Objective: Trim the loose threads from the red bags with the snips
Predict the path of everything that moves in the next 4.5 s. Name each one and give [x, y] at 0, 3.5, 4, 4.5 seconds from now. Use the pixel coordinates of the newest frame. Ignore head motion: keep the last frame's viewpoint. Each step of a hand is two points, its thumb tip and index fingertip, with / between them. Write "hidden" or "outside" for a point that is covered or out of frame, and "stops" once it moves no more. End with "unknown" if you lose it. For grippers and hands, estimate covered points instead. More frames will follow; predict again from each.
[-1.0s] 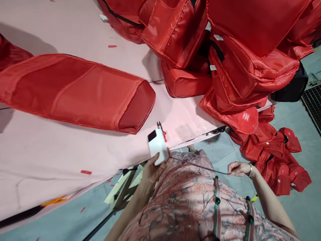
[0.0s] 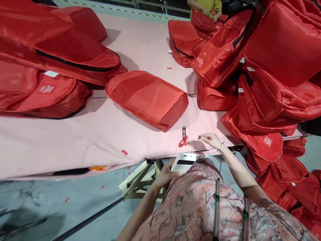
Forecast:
red-handled thread snips: [184, 137] [184, 137] [180, 139] [196, 142]
red inside-out bag: [148, 99] [148, 99] [148, 99] [140, 96]
left hand: [183, 174]/[184, 162] [181, 169]/[183, 164] [165, 142]/[165, 139] [149, 120]/[152, 112]

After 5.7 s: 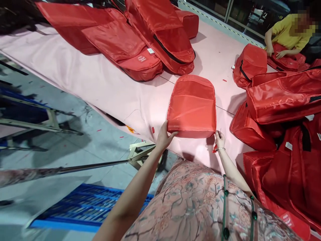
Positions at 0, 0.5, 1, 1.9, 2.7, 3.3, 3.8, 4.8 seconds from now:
red-handled thread snips: [218, 142] [233, 115] [196, 106] [216, 147] [212, 146] stops
red inside-out bag: [192, 107] [197, 104] [192, 110] [207, 110] stops
left hand: [177, 131]/[168, 120] [166, 106]/[170, 107] unknown
right hand: [216, 131]/[215, 131] [229, 109]/[229, 107] [189, 104]/[184, 102] [216, 145]/[217, 140] [212, 144]/[213, 145] [214, 145]/[215, 146] [213, 145]/[214, 145] [212, 144]/[213, 144]

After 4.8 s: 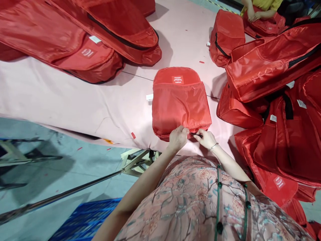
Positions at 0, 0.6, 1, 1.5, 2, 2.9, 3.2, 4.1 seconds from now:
red inside-out bag: [181, 103] [180, 104] [179, 104] [177, 104] [179, 103] [169, 106] stops
left hand: [187, 132]/[187, 132] [190, 137]/[190, 143] [193, 137]/[192, 138] [194, 140]/[192, 144] [178, 138]/[181, 134] [188, 126]/[183, 125] [188, 126]/[184, 124] [189, 126]/[185, 121]

